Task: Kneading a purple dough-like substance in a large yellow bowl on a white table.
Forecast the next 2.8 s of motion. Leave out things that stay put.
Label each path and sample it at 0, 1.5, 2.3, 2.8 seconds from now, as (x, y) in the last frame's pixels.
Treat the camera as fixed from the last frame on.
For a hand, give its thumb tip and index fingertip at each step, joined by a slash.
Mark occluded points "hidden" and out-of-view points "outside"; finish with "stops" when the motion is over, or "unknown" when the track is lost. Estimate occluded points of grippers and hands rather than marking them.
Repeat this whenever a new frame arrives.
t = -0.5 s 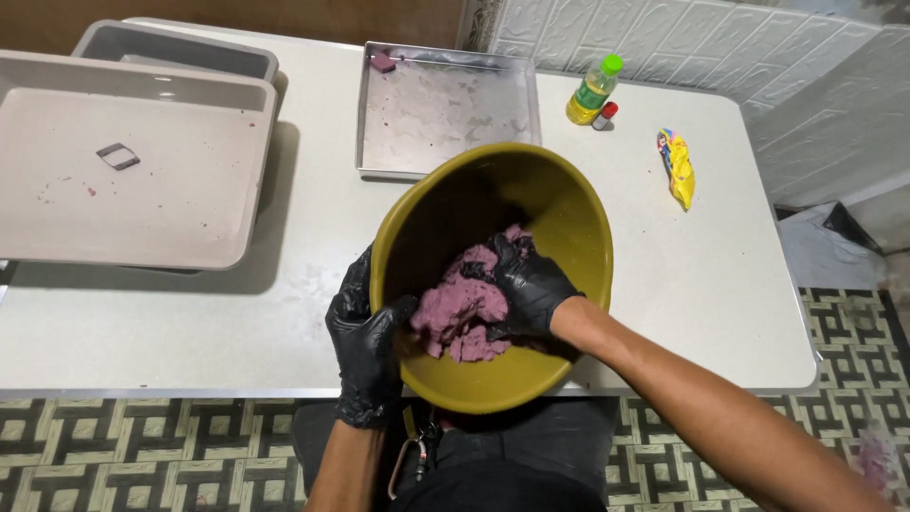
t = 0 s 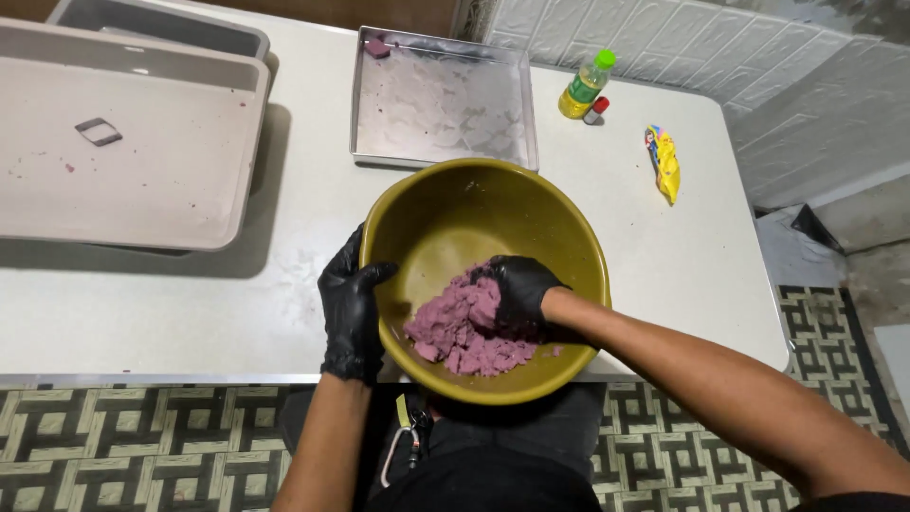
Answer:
large yellow mixing bowl: (485, 282) (502, 287) (515, 291) (513, 291)
purple dough: (469, 324) (469, 296) (479, 289) (484, 291)
left hand: (403, 263)/(387, 229) (424, 211)/(419, 185) (446, 214)/(439, 198) (429, 224)/(421, 205)
right hand: (476, 319)/(482, 286) (431, 308)/(434, 276) (445, 349)/(429, 335) (434, 297)/(426, 252)

